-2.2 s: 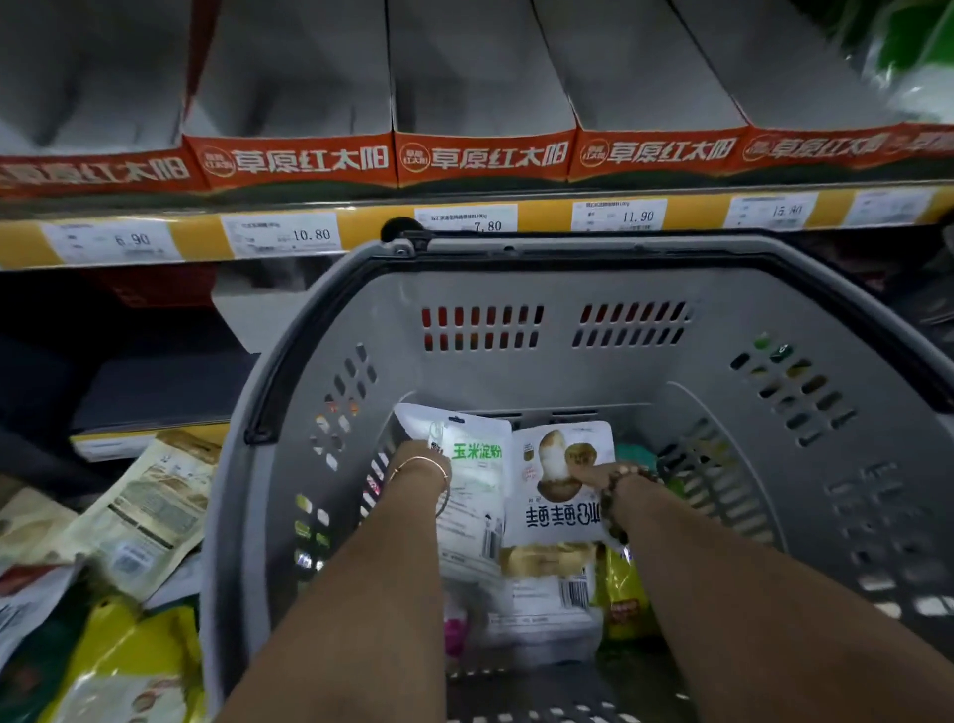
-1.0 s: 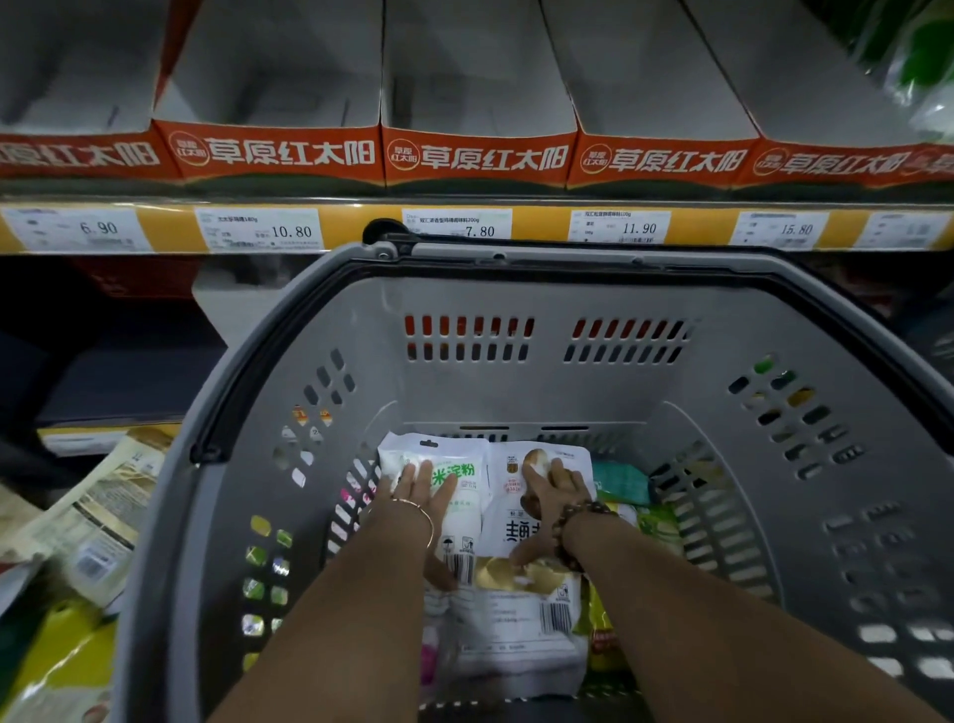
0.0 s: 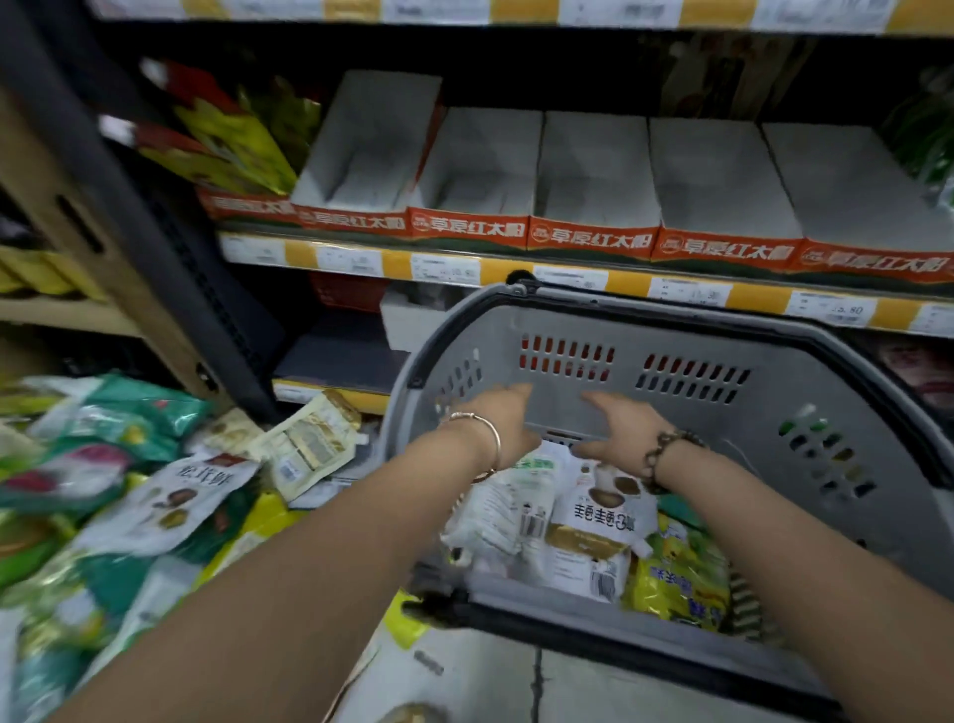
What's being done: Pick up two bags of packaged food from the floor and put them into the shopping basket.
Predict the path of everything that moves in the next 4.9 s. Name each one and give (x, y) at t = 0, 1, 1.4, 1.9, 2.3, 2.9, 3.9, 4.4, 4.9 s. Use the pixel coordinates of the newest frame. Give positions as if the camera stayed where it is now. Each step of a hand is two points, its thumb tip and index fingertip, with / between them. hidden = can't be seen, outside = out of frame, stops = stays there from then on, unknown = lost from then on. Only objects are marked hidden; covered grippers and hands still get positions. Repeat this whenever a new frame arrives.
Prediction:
beige and gold seasoning pouch: hidden (255, 702) (294, 682) (289, 703) (300, 686) (269, 662) (160, 681) (12, 640) (439, 420)
green and yellow chicken seasoning spout pouch: hidden (387, 552) (387, 552) (387, 552) (387, 552) (401, 560) (277, 584) (215, 561) (766, 395)
left hand: (539, 432)/(532, 388) (196, 667)/(177, 622) outside/(203, 695) (228, 713)/(210, 682) (294, 700)/(295, 678) (267, 663)/(261, 655) (149, 691)/(139, 680) (19, 631)/outside (436, 427)/(431, 392)
right hand: (564, 445)/(577, 387) (283, 635)/(292, 590) (322, 650)/(354, 605) (319, 670)/(322, 647) (307, 644)/(301, 617) (394, 561)/(439, 525) (296, 572)/(306, 545) (269, 505)/(301, 468) (767, 378)/(839, 345)

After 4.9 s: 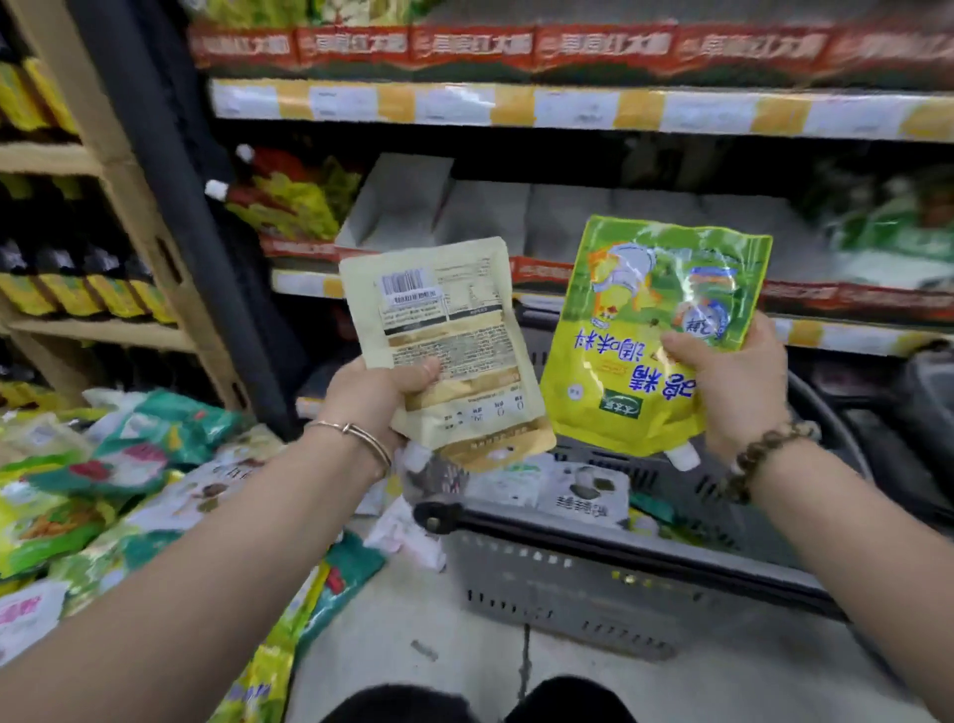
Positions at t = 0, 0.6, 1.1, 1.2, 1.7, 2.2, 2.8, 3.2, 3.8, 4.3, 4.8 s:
beige and gold seasoning pouch: (447, 355) (570, 444) (575, 510) (582, 514) (590, 530) (592, 531) (574, 498) stops
green and yellow chicken seasoning spout pouch: (653, 337) (682, 480) (669, 534) (672, 534) (661, 551) (658, 549) (645, 511) stops
white corn starch bag with green banner: (142, 647) (142, 647) (142, 647) (142, 647) (142, 647) (142, 647) (142, 647) (142, 647) (142, 647) (182, 644) (191, 652)
yellow spout pouch with white back label: (280, 581) (280, 581) (280, 581) (280, 581) (280, 581) (280, 581) (280, 581) (280, 581) (280, 581) (294, 581) (311, 582)
left hand: (444, 371)/(441, 347) (564, 439)/(552, 430) (561, 497)/(542, 460) (574, 507)/(568, 458) (589, 564)/(603, 481) (599, 574)/(598, 486) (533, 450)/(529, 418) (391, 460)/(376, 412) (151, 587)/(130, 546) (192, 632)/(138, 615) (201, 644)/(154, 650)
right hand: (664, 338)/(702, 311) (684, 447)/(690, 447) (674, 514)/(708, 514) (684, 504)/(711, 491) (644, 566)/(628, 480) (637, 565)/(632, 475) (601, 454)/(612, 416) (450, 434)/(444, 385) (214, 569)/(210, 533) (306, 577)/(320, 574) (308, 559)/(327, 570)

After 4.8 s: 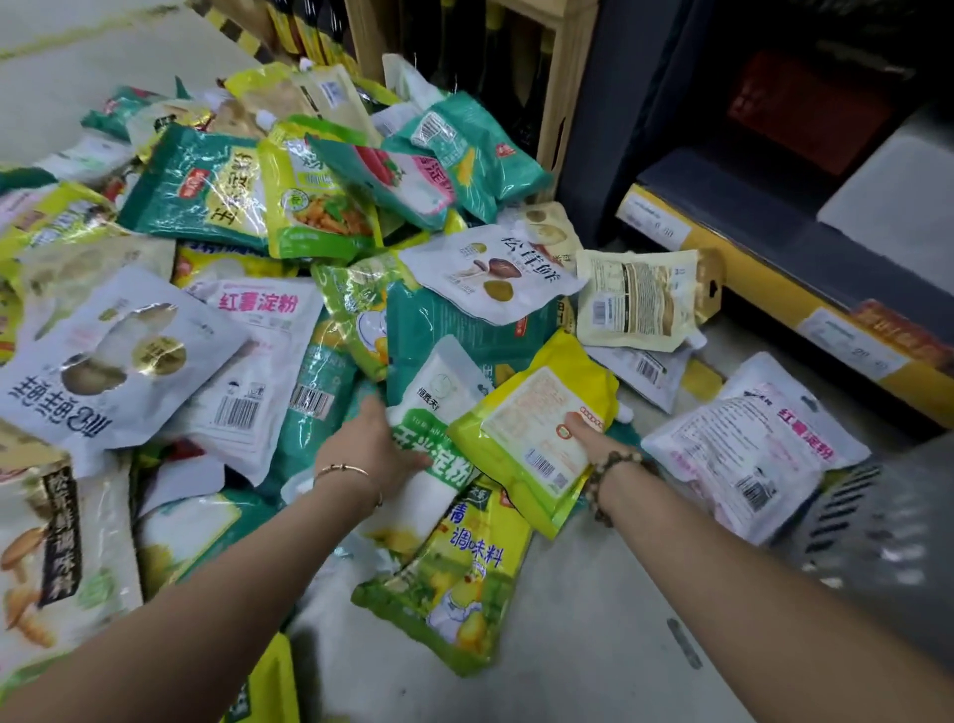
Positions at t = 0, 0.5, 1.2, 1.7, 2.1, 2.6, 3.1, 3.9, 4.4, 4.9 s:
white corn starch bag with green banner: (417, 455) (411, 417) (461, 238) hidden outside outside outside outside outside hidden
yellow spout pouch with white back label: (537, 432) (587, 452) (882, 237) hidden hidden outside outside outside outside hidden
left hand: (429, 452)/(384, 429) (405, 404)/(405, 411) (450, 175)/(466, 203) unknown
right hand: (561, 418)/(566, 437) (606, 428)/(624, 425) (887, 177)/outside unknown

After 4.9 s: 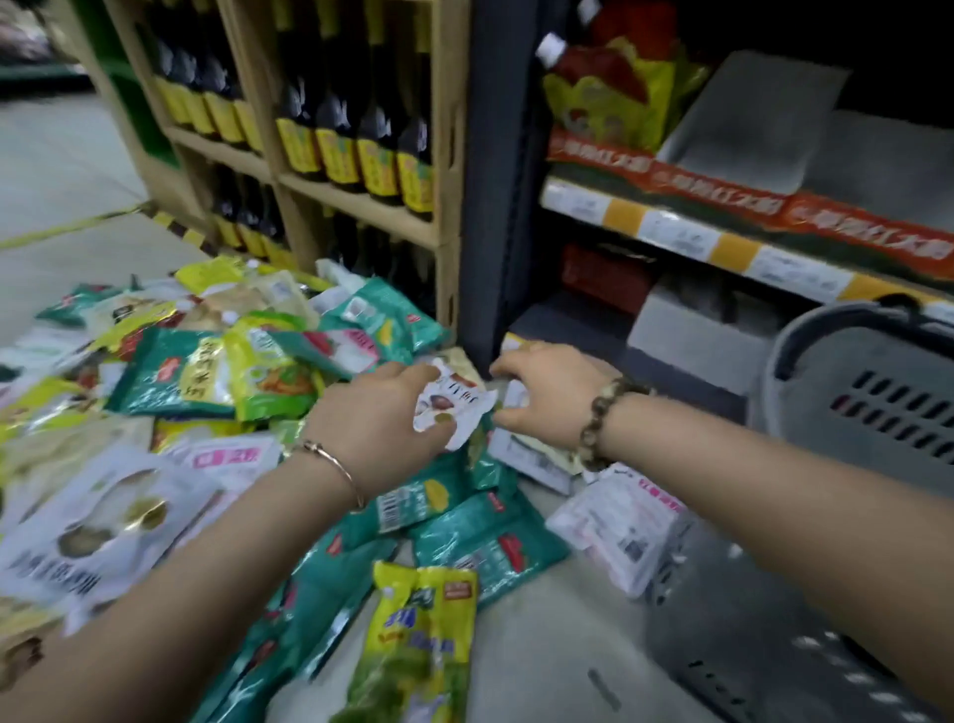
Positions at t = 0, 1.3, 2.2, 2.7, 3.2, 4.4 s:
yellow chicken bouillon bag with red price mark: (413, 644) (435, 650) (395, 629) (387, 605) (441, 577) (328, 321)
teal sweet potato starch bag: (489, 540) (489, 540) (487, 546) (496, 557) (541, 566) (497, 242)
left hand: (460, 409)/(445, 352) (413, 647)/(402, 613) (394, 641)/(400, 625) (383, 620)/(391, 607) (431, 579)/(437, 572) (319, 305)/(337, 307)
right hand: (486, 403)/(481, 357) (465, 623)/(462, 615) (497, 543)/(478, 572) (500, 554)/(507, 561) (579, 543)/(559, 560) (563, 194)/(540, 232)

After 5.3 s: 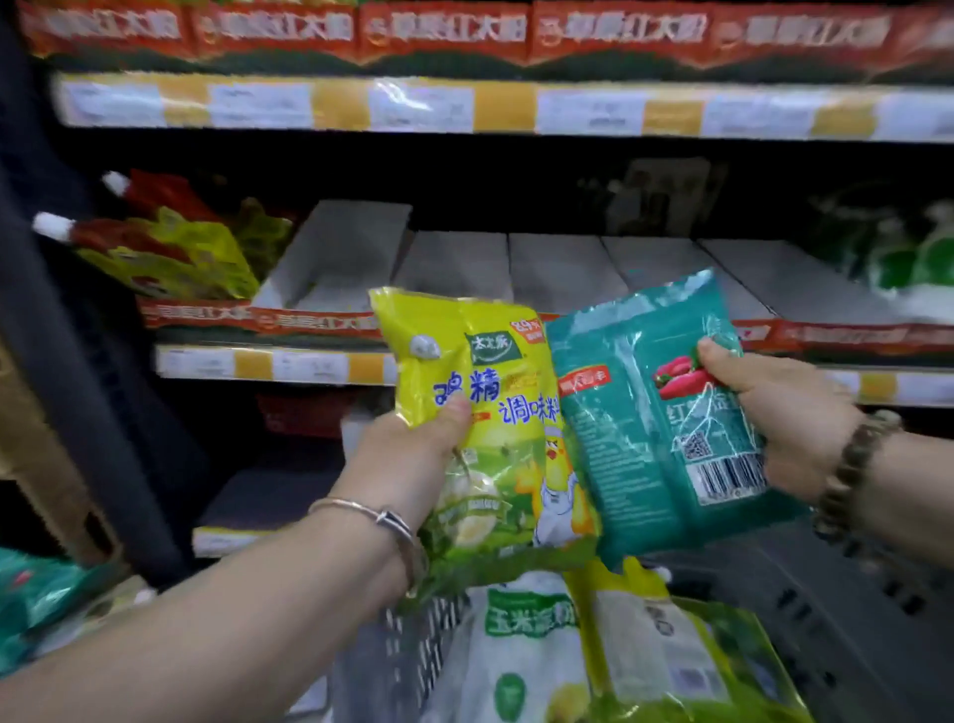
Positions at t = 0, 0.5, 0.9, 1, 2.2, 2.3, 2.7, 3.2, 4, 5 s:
yellow chicken bouillon bag with red price mark: (484, 440) (631, 589) (630, 635) (632, 635) (634, 634) (632, 636) (618, 654) stops
teal sweet potato starch bag: (663, 420) (760, 614) (769, 651) (770, 652) (764, 664) (765, 666) (731, 664) stops
left hand: (478, 399)/(491, 427) (603, 539)/(592, 560) (593, 591)/(549, 585) (587, 598)/(543, 560) (647, 697)/(638, 585) (640, 668)/(633, 576) (538, 512)/(539, 467) (176, 554)/(184, 470) outside outside
right hand: (686, 352)/(664, 390) (754, 532)/(776, 566) (750, 570)/(764, 576) (738, 580)/(757, 582) (749, 701)/(716, 609) (729, 688)/(692, 588) (584, 545)/(580, 500) (235, 511)/(252, 459) outside outside

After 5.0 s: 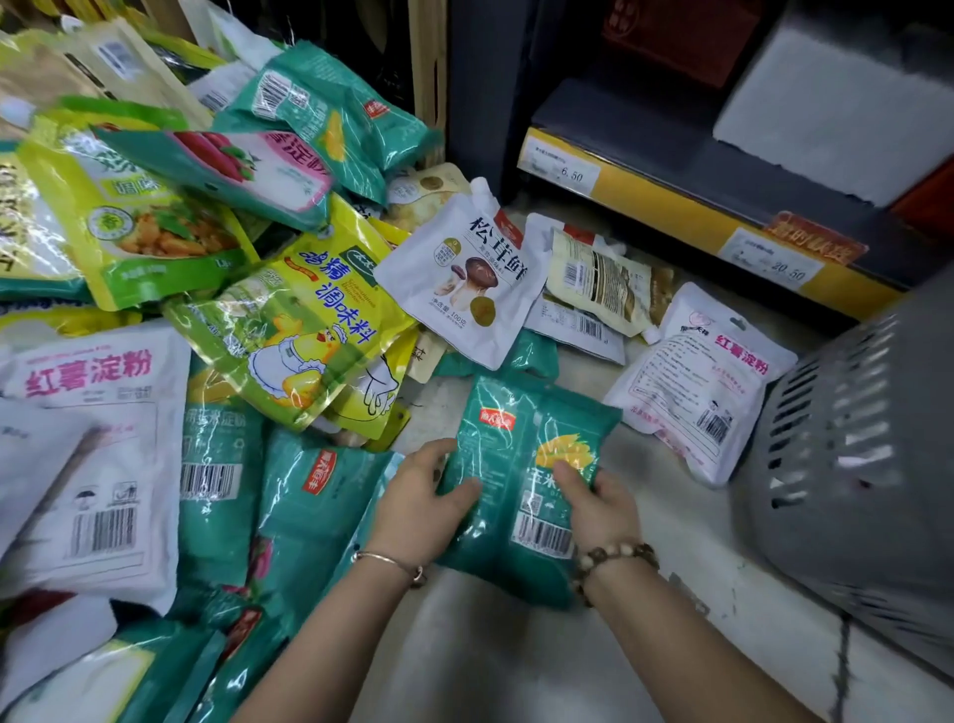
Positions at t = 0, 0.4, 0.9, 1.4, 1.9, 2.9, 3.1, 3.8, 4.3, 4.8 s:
teal corn starch bag: (522, 484) (491, 479) (408, 456) (384, 427) (353, 420) (375, 194) outside outside outside outside
white matsutake spout pouch with red logo: (470, 273) (470, 273) (470, 273) (455, 266) (507, 316) outside hidden outside outside outside
left hand: (475, 478)/(457, 442) (476, 488)/(477, 461) (396, 453)/(395, 440) (376, 434)/(376, 424) (338, 411)/(344, 415) (339, 183)/(321, 149) outside outside outside outside
right hand: (556, 459)/(554, 471) (534, 451)/(521, 447) (529, 295)/(530, 310) (491, 261)/(489, 295) (531, 309)/(539, 305) outside unknown

